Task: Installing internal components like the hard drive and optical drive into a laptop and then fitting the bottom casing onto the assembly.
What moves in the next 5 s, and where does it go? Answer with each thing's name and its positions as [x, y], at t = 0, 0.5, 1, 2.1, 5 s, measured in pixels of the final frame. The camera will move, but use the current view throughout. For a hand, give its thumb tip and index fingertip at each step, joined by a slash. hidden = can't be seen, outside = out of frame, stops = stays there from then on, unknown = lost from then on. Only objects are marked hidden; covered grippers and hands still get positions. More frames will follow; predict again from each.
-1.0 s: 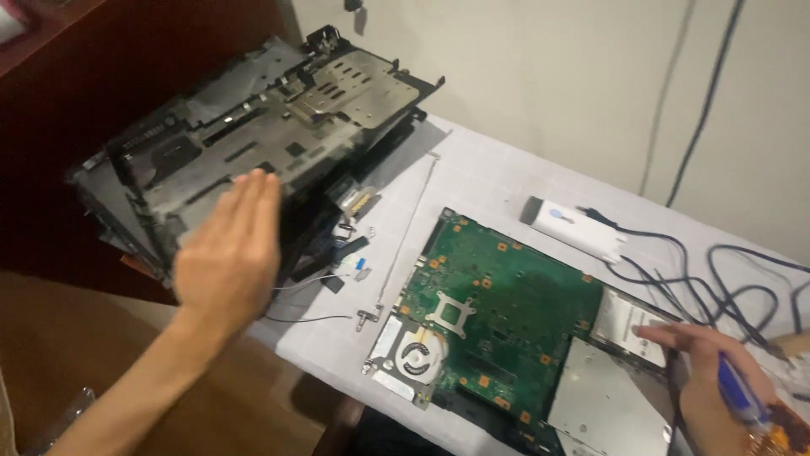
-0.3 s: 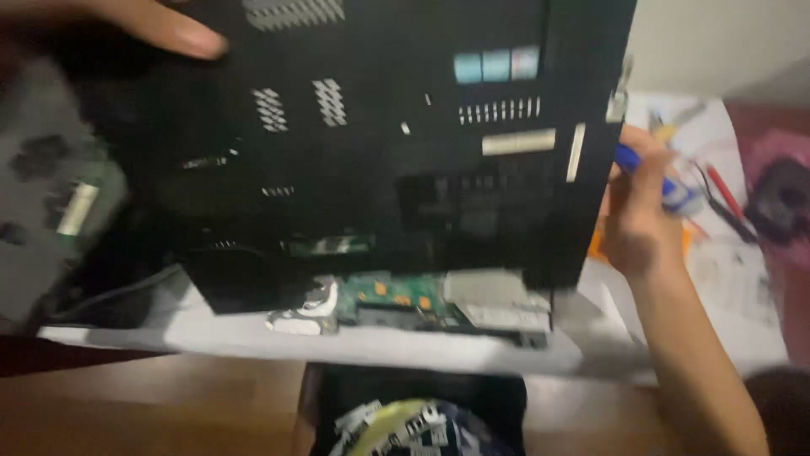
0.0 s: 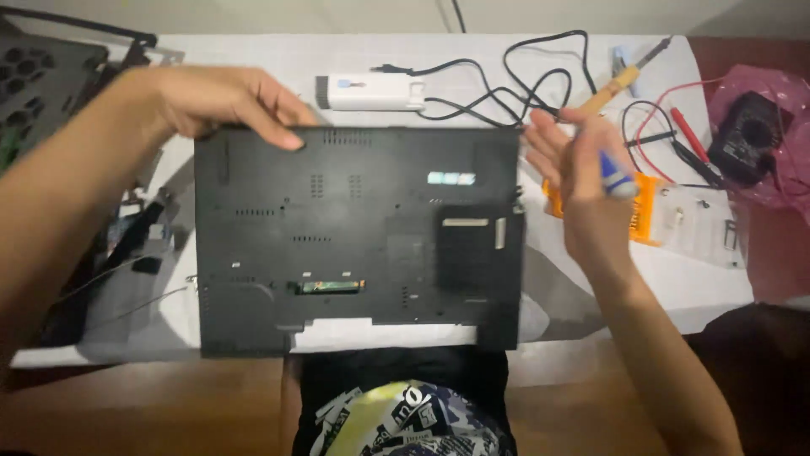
black laptop bottom casing: [358, 238] [337, 247] [351, 229] [357, 219] [326, 171]
blue-handled screwdriver: [611, 171] [584, 156] [579, 173] [552, 225] hidden
left hand: [292, 148]/[325, 139] [297, 145]/[324, 149] [295, 138]/[319, 139] [284, 139]/[285, 114] outside/[30, 124]
right hand: [582, 131]/[561, 117] [559, 124]/[545, 122] [546, 151]/[533, 147] [514, 203]/[514, 181] unknown

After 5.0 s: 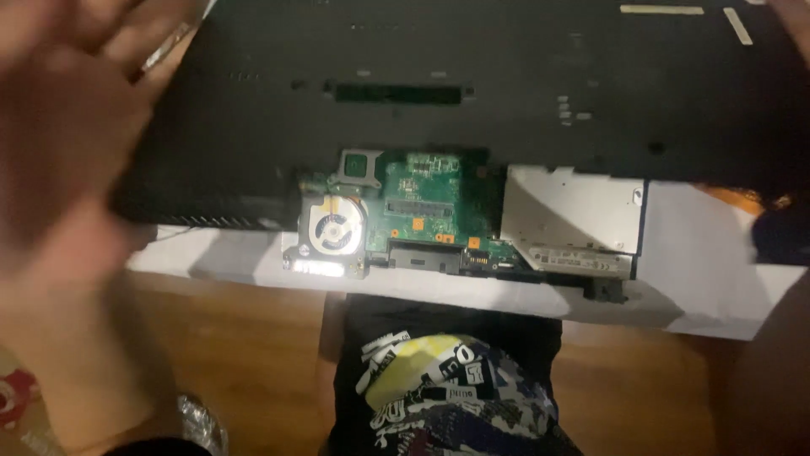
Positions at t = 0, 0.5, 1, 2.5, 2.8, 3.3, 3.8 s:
black laptop bottom casing: [468, 76] [469, 110] [488, 131] [479, 161] [466, 145] [478, 127] [488, 142]
blue-handled screwdriver: hidden outside outside [790, 194] [763, 161] [800, 109] outside
left hand: [85, 10]/outside [212, 99]/[242, 81] [223, 47]/[261, 45] [266, 53]/[268, 23] [276, 34]/[270, 10] outside [330, 20]/[309, 2]

